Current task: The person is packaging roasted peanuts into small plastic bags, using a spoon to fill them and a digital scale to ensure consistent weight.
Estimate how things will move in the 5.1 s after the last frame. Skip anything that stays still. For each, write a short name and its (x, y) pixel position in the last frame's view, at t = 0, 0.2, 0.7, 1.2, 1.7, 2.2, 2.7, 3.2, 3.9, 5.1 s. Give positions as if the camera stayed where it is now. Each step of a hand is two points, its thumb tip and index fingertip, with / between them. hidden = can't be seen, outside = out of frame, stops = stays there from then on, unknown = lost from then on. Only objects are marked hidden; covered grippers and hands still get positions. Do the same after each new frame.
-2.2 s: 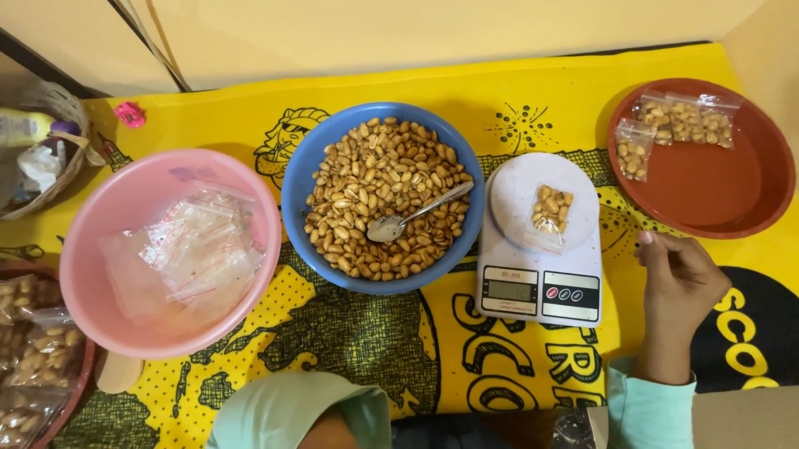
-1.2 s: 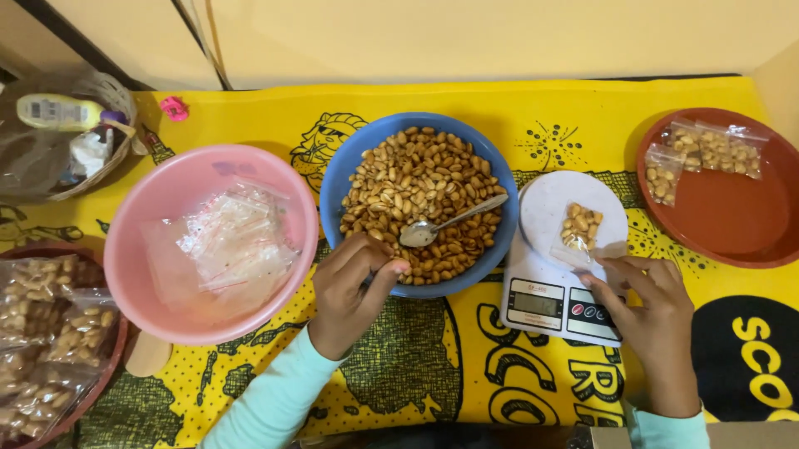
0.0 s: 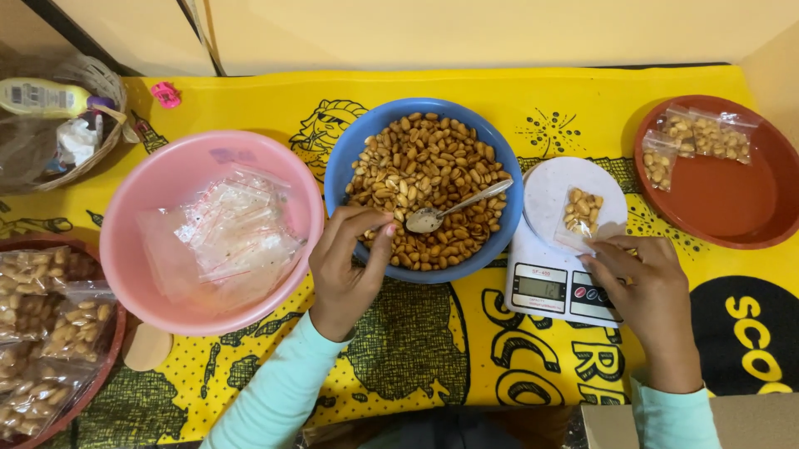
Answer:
small clear bag of peanuts: (579, 217) (585, 218) (453, 263) (432, 244) (434, 257) (435, 259) (439, 259) (442, 258) (431, 252) (520, 321)
metal spoon: (456, 208) (456, 208) (456, 208) (471, 192) (515, 207) (518, 210) (497, 214) (491, 210) (476, 183) (459, 224)
left hand: (391, 227)/(391, 216) (396, 232)/(396, 219) (445, 261)/(457, 227) (429, 252)/(421, 202) (436, 265)/(430, 213) (435, 267)/(432, 217) (438, 265)/(434, 214) (437, 262)/(436, 213) (421, 246)/(422, 207) (485, 329)/(504, 278)
right hand: (589, 262)/(592, 244) (604, 252)/(606, 243) (474, 241)/(467, 227) (504, 181)/(510, 180) (573, 180)/(570, 179) (568, 189)/(567, 184) (529, 182)/(524, 181) (519, 171)/(510, 171) (510, 179)/(497, 177) (549, 320)/(537, 307)

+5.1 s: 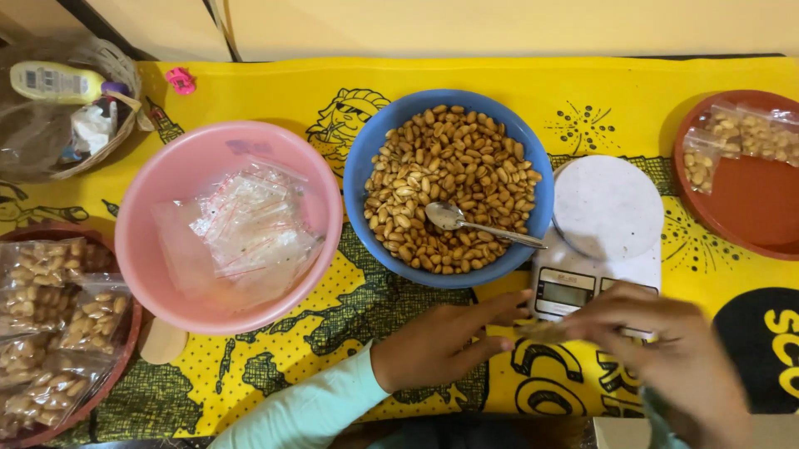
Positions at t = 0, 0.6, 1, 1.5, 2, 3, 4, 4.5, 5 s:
small clear bag of peanuts: (542, 332) (612, 199) (609, 214) (609, 214) (609, 214) (609, 213) (482, 297) (466, 283) (469, 281)
metal spoon: (481, 227) (481, 227) (481, 227) (481, 227) (481, 227) (481, 227) (480, 228) (572, 205) (588, 248)
left hand: (509, 345)/(530, 290) (506, 348)/(527, 312) (505, 347)/(523, 311) (504, 345)/(522, 312) (505, 346)/(522, 313) (505, 347)/(524, 313) (490, 319)/(502, 270) (479, 305)/(479, 297) (481, 307)/(482, 267)
right hand: (577, 336)/(564, 321) (621, 218)/(627, 205) (642, 244)/(650, 227) (768, 250)/(747, 254) (765, 250)/(744, 256) (626, 258)/(624, 236) (519, 241)/(522, 217) (630, 187)/(631, 196) (666, 231)/(667, 226)

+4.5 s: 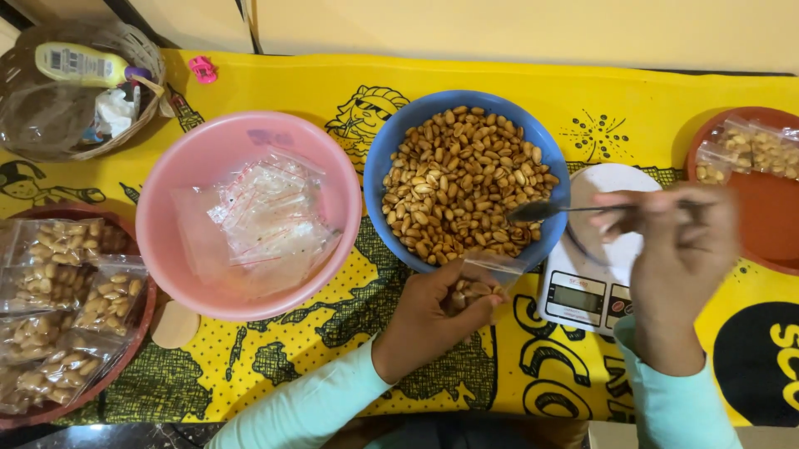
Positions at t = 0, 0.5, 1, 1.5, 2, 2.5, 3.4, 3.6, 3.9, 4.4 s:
metal spoon: (593, 208) (612, 249) (609, 251) (609, 249) (610, 249) (606, 249) (557, 256) (560, 248) (553, 240) (578, 213)
left hand: (497, 303)/(496, 295) (498, 304)/(500, 266) (497, 304)/(500, 266) (496, 305)/(500, 261) (498, 304)/(500, 259) (497, 302)/(500, 259) (498, 307)/(500, 259) (506, 309)/(505, 261) (506, 316)/(504, 263) (496, 302)/(496, 260)
right hand: (652, 193)/(653, 202) (693, 235)/(690, 231) (684, 238)/(683, 230) (686, 238)/(680, 228) (689, 239)/(684, 230) (685, 237)/(681, 230) (608, 236)/(596, 224) (592, 208)/(577, 209) (575, 186)/(560, 199) (622, 163)/(605, 174)

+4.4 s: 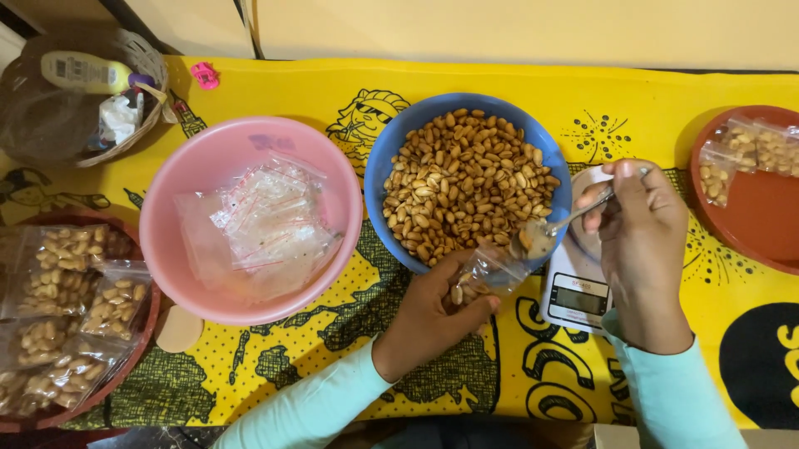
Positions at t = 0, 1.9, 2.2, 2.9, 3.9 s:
small clear bag of peanuts: (482, 279) (478, 276) (477, 276) (508, 291) (504, 309)
metal spoon: (578, 213) (504, 249) stops
left hand: (497, 303)/(497, 261) (482, 281)/(489, 279) (473, 274)/(493, 267) (500, 301)/(515, 277) (502, 310)/(511, 297)
right hand: (623, 163)/(605, 174) (671, 393)/(658, 382) (581, 378)/(610, 268) (529, 292)/(524, 285) (518, 312)/(516, 298)

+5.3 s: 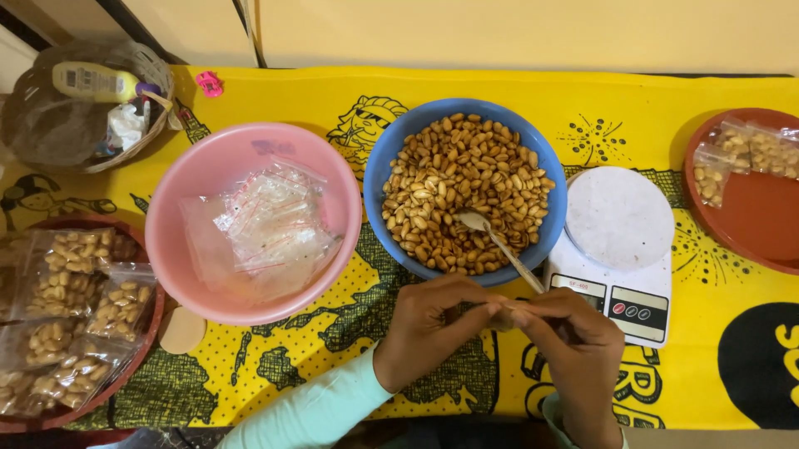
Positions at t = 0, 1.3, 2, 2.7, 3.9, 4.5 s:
small clear bag of peanuts: (503, 313) (518, 303) (517, 299) (522, 296) stops
left hand: (496, 309)/(507, 297) (505, 326)/(507, 277) (506, 325)/(501, 274) (508, 331)/(506, 276) (503, 317)/(498, 309) (503, 320)/(498, 292)
right hand: (514, 315)/(517, 307) (510, 329)/(516, 299) (519, 317)/(517, 298) (512, 324)/(518, 291) (516, 318)/(524, 283) (514, 318)/(520, 283)

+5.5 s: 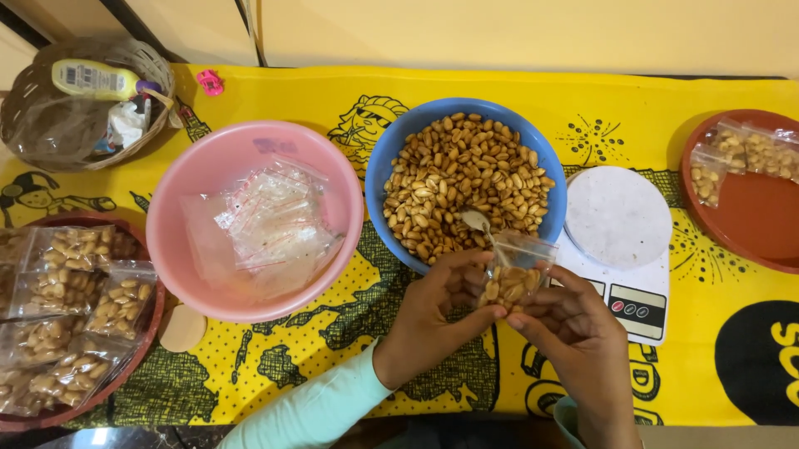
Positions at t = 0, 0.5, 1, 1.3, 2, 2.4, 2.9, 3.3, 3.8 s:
small clear bag of peanuts: (513, 274) (516, 282) (502, 287) (502, 285) (508, 297) (513, 310) (512, 314) (513, 318) (523, 330)
left hand: (502, 312)/(492, 257) (502, 316)/(495, 259) (501, 309)/(492, 258) (501, 310)/(491, 261) (508, 321)/(501, 271) (512, 331)/(515, 283) (506, 322)/(510, 283) (508, 325)/(508, 280) (514, 340)/(521, 288)
right hand: (514, 320)/(539, 265) (511, 324)/(531, 269) (507, 324)/(528, 275) (514, 318)/(525, 277) (522, 318)/(533, 268) (526, 306)/(546, 262) (524, 309)/(547, 260) (516, 313)/(540, 254) (524, 335)/(523, 284)

